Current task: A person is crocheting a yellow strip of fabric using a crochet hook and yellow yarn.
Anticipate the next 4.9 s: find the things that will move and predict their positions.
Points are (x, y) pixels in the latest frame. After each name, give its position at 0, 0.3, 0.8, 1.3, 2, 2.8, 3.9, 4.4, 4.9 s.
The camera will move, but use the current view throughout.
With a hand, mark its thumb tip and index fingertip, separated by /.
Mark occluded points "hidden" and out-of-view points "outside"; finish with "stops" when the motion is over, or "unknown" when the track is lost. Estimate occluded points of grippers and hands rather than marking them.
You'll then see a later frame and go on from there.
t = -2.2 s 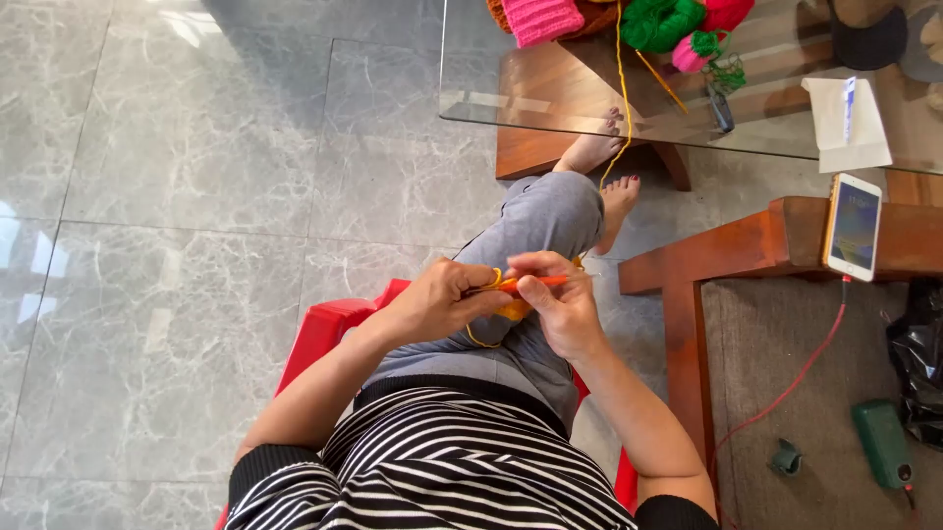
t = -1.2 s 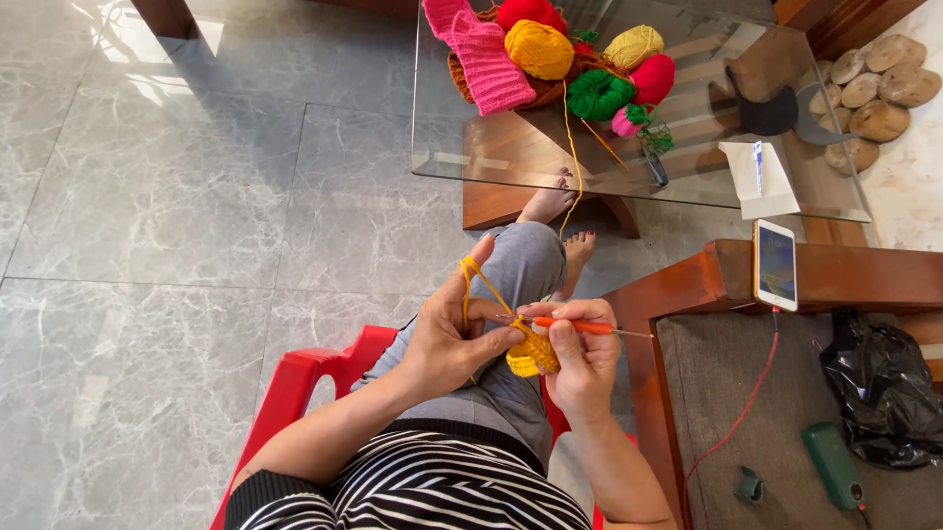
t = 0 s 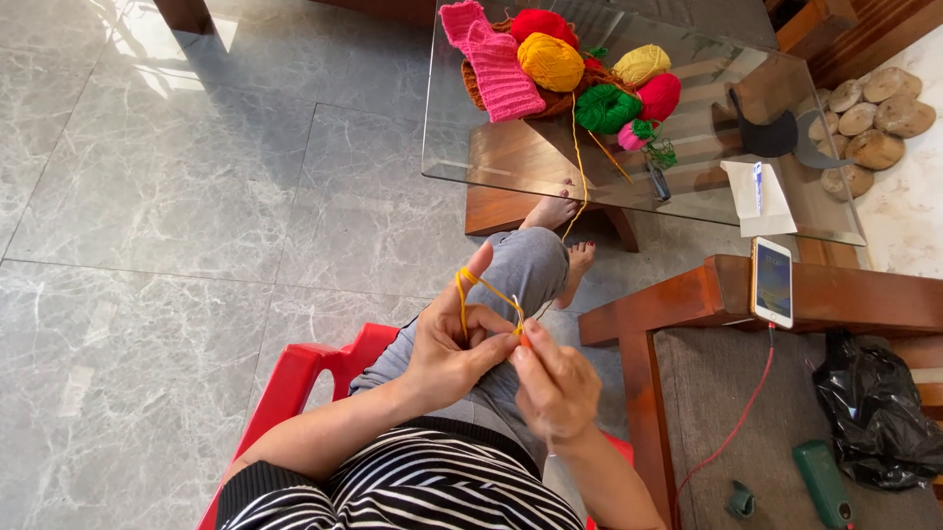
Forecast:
orange-handled crochet hook: (526, 342) (567, 380) (600, 377) (588, 356) (532, 374) (596, 376) (702, 359) (748, 351) (618, 292)
yellow crocheted strip: (517, 336) (525, 359) (502, 382) (514, 378) (495, 385) (488, 382) (586, 321) (540, 349) (501, 330)
left hand: (515, 335)/(483, 249) (515, 349)/(495, 248) (505, 356)/(527, 278) (521, 353)/(518, 276) (518, 346)/(513, 272) (499, 363)/(523, 315) (552, 365)/(563, 276) (548, 331)/(584, 286) (535, 307)/(520, 234)
right hand: (519, 357)/(521, 352) (551, 365)/(545, 366) (585, 376)/(581, 368) (577, 360)/(571, 349) (521, 370)/(518, 365) (592, 376)/(579, 368) (684, 344)/(679, 331) (727, 332)/(727, 316) (607, 278)/(603, 277)

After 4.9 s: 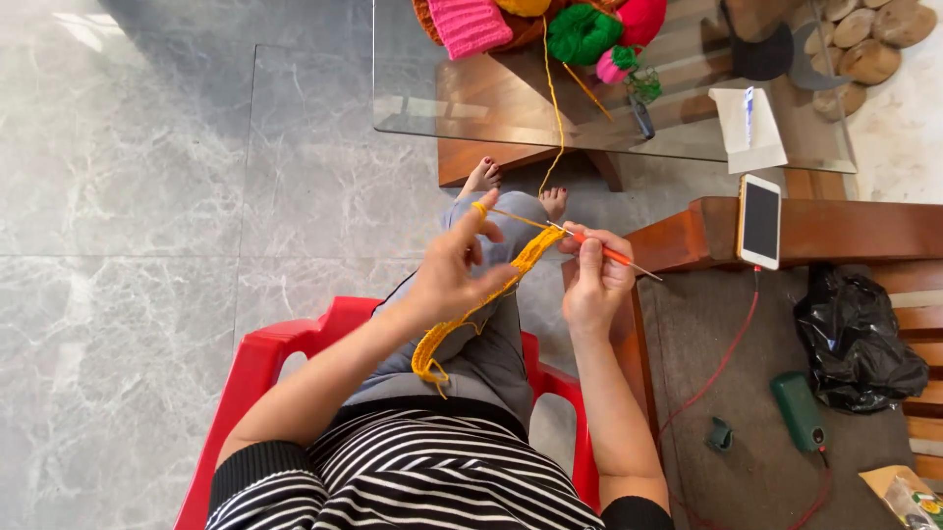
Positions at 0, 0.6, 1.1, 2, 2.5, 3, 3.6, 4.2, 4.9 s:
orange-handled crochet hook: (604, 252) (603, 291) (597, 317) (605, 325) (591, 348) (552, 392) (550, 393) (577, 342) (541, 386)
yellow crocheted strip: (479, 302) (497, 297) (487, 328) (489, 331) (519, 340) (490, 333) (481, 329) (471, 339) (470, 356)
left hand: (515, 274)/(494, 194) (484, 299)/(535, 245) (517, 297)/(502, 188) (501, 295)/(488, 297) (540, 372)/(487, 225) (524, 352)/(501, 240) (517, 332)/(471, 234) (502, 364)/(498, 265) (503, 381)/(488, 243)
right hand: (592, 238)/(588, 236) (588, 275)/(585, 268) (590, 316)/(582, 308) (601, 322)/(592, 314) (578, 342)/(574, 333) (525, 379)/(534, 371) (520, 378)/(523, 362) (575, 348)/(562, 332) (519, 381)/(514, 384)

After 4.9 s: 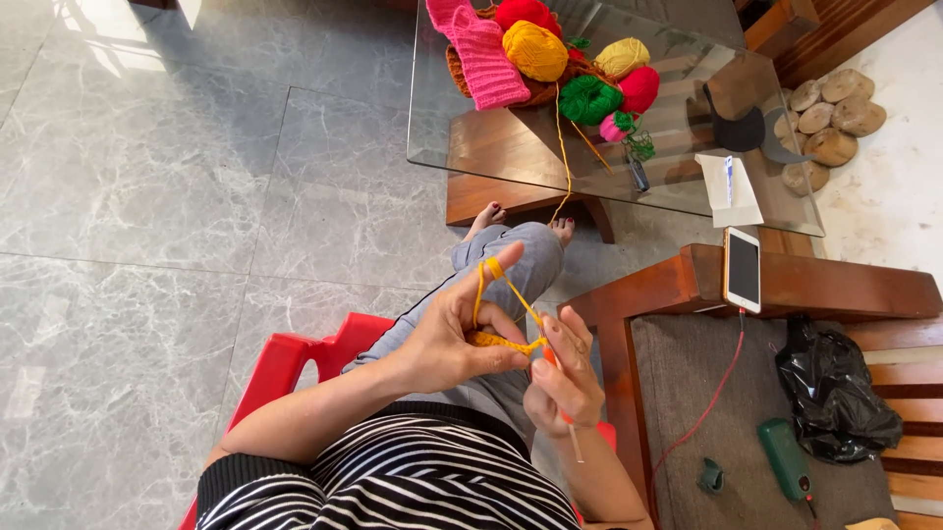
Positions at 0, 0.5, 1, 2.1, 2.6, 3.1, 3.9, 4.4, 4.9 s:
orange-handled crochet hook: (557, 375) (576, 336) (579, 339) (594, 369) (600, 350) (599, 322) (591, 318) (592, 310) (553, 326)
yellow crocheted strip: (498, 342) (483, 346) (474, 343) (477, 326) (475, 325) (483, 337) (479, 341) (481, 344) (485, 354)
left hand: (527, 364)/(518, 245) (506, 371)/(532, 262) (495, 373)/(532, 282) (514, 340)/(526, 259) (509, 334)/(529, 279) (509, 354)/(529, 311) (525, 358)/(540, 321) (518, 361)/(533, 274) (518, 373)/(542, 296)
right hand: (537, 371)/(533, 373) (574, 338)/(557, 337) (564, 341)/(550, 341) (566, 359)/(561, 344) (577, 345)/(571, 332) (586, 319)/(573, 318) (575, 322)/(562, 322) (571, 311)/(556, 311) (520, 322)/(524, 326)

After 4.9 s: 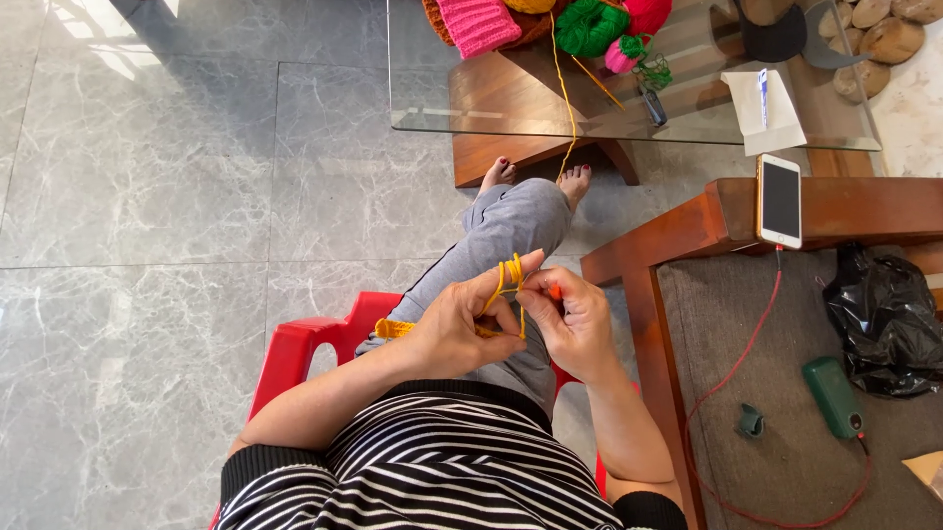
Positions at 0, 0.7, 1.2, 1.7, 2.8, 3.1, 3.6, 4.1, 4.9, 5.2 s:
orange-handled crochet hook: (554, 293) (568, 278) (615, 304) (594, 325) (596, 324) (596, 321) (601, 284) stops
yellow crocheted strip: (483, 330) (494, 317) (490, 290) (487, 283) (489, 284) (483, 286) (471, 291) stops
left hand: (520, 347)/(539, 263) (522, 336)/(535, 259) (522, 297)/(520, 269) (519, 296)/(516, 262) (516, 296)/(513, 269) (521, 296)/(514, 275) (515, 288)/(511, 279) stops
right hand: (519, 292)/(524, 296) (534, 273)/(537, 278) (588, 305)/(582, 291) (554, 308)/(560, 301) (554, 308)/(560, 300) (555, 308)/(560, 299) (572, 281)/(562, 274) (571, 280)/(561, 276) stops

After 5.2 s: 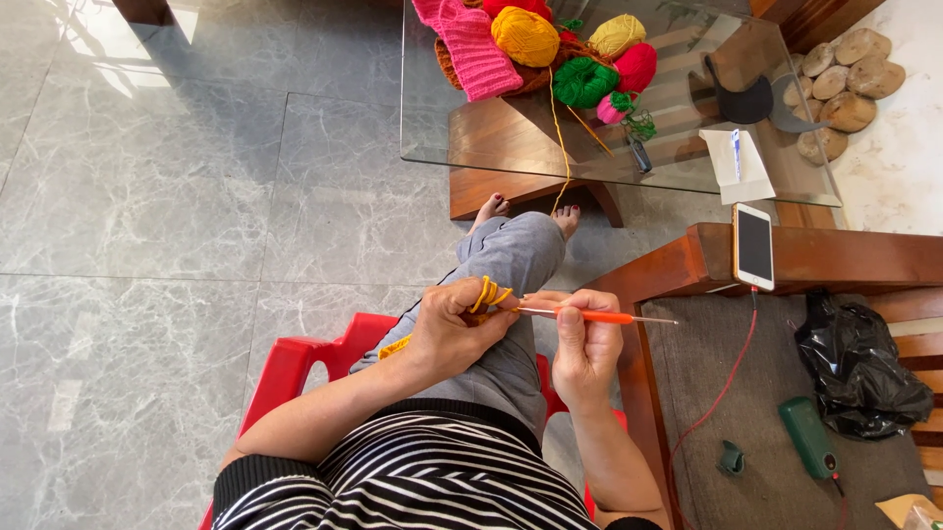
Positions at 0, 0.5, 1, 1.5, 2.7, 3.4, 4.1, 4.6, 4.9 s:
orange-handled crochet hook: (597, 315) (562, 367) (587, 345) (582, 318) (568, 316) (572, 320) (565, 334) (568, 324) (562, 313)
yellow crocheted strip: (476, 315) (479, 321) (492, 314) (508, 323) (491, 340) (509, 325) (478, 316) stops
left hand: (515, 314)/(514, 305) (521, 319)/(518, 301) (525, 318)/(517, 268) (524, 341)/(497, 234) (493, 285)/(493, 269) (520, 335)/(503, 237) (517, 330)/(509, 241) (515, 322)/(509, 244) (512, 324)/(504, 244)
right hand: (570, 309)/(561, 307) (528, 342)/(538, 327) (558, 331)/(558, 320) (555, 319)/(556, 312) (553, 321)/(552, 313) (549, 318)/(551, 312) (527, 326)/(523, 314) (541, 325)/(545, 321) (547, 314)/(544, 296)

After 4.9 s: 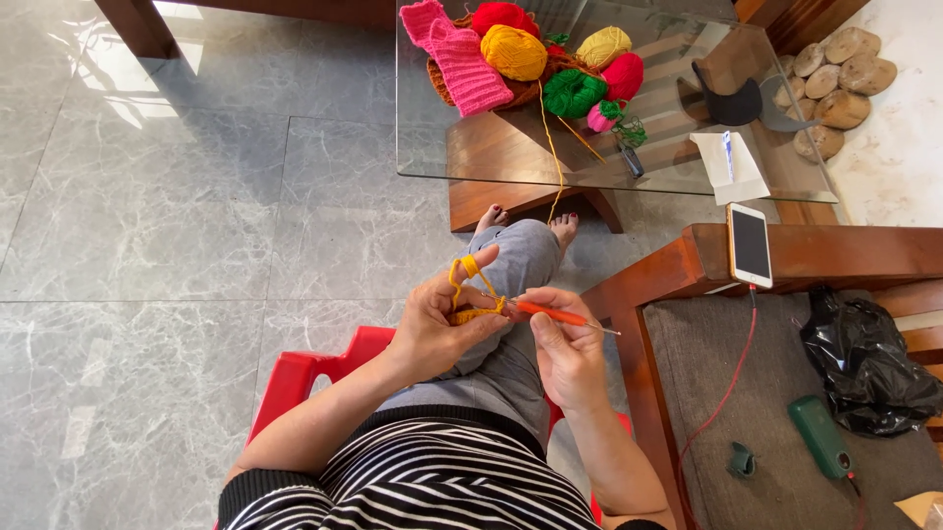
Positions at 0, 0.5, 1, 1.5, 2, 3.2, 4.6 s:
orange-handled crochet hook: (554, 314) (528, 368) (561, 325) (564, 326) (554, 358) (572, 363) (517, 357)
yellow crocheted strip: (471, 315) (482, 325) (470, 333) (467, 333) (467, 328) (466, 326) (473, 336)
left hand: (505, 326)/(494, 249) (512, 335)/(502, 254) (501, 355)/(511, 320) (491, 350)/(514, 301) (492, 335)/(505, 306) (494, 337)/(501, 300) (509, 343)/(479, 242)
right hand: (539, 316)/(535, 299) (508, 337)/(512, 334) (550, 333)/(542, 326) (548, 333)/(542, 326) (521, 353)/(523, 344) (542, 358)/(546, 349) (514, 353)/(501, 357)

